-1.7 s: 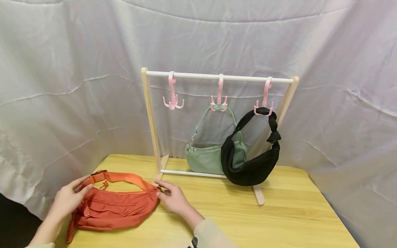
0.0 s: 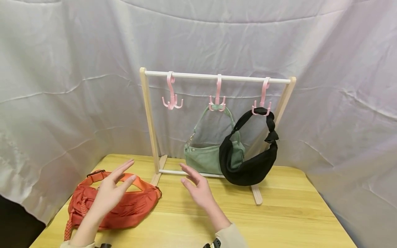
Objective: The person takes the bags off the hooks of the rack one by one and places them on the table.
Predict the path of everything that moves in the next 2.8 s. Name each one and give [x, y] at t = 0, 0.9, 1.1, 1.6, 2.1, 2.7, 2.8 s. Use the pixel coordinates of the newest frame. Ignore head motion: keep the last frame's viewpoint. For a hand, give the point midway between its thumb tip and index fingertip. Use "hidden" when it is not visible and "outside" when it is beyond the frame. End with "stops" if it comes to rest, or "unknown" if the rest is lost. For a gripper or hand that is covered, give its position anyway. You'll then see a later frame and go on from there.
left hand: [137, 167] [166, 157] [172, 152] [183, 140] [192, 128] [201, 118] [202, 116]
right hand: [182, 172] [201, 161] [205, 157] [215, 143] [226, 125] [224, 104] [223, 101]

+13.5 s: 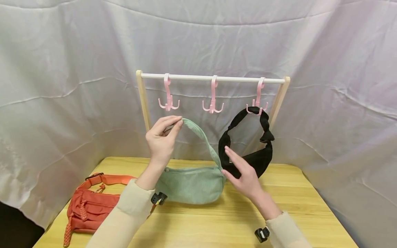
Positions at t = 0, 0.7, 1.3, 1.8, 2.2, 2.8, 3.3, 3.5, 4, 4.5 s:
mint green corduroy shoulder bag: [190, 185] [194, 186] [198, 194] [204, 198] [205, 199] [207, 199] [208, 197] stops
left hand: [182, 120] [179, 121] [170, 123] [169, 127] [171, 133] [175, 144] [178, 152] [179, 154] [183, 162] [186, 170]
right hand: [225, 161] [222, 172] [226, 174] [231, 176] [233, 177] [237, 176] [239, 173] [239, 174] [241, 174] [243, 174]

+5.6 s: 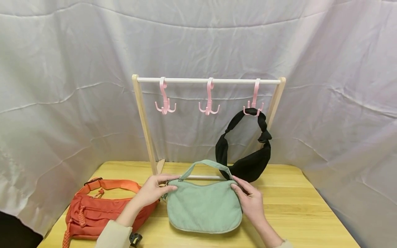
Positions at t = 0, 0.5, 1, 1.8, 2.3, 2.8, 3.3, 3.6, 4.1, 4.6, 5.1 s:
mint green corduroy shoulder bag: [204, 207] [199, 209] [195, 208] stops
left hand: [180, 182] [177, 184] [174, 185] [175, 185] [175, 186] [175, 186] [173, 183] [173, 181] [176, 175] [185, 167] [196, 157]
right hand: [234, 181] [227, 183] [222, 185] [219, 186] [219, 186] [220, 186] [222, 185] [224, 184] [229, 178] [235, 169] [248, 157]

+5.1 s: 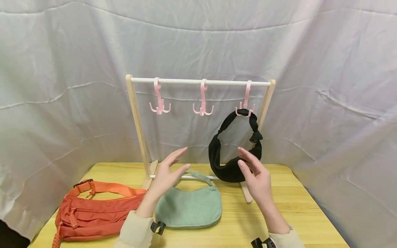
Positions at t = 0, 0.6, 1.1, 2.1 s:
left hand: [190, 156] [204, 145] [213, 135] [227, 122]
right hand: [241, 156] [255, 137] [261, 120] [253, 94]

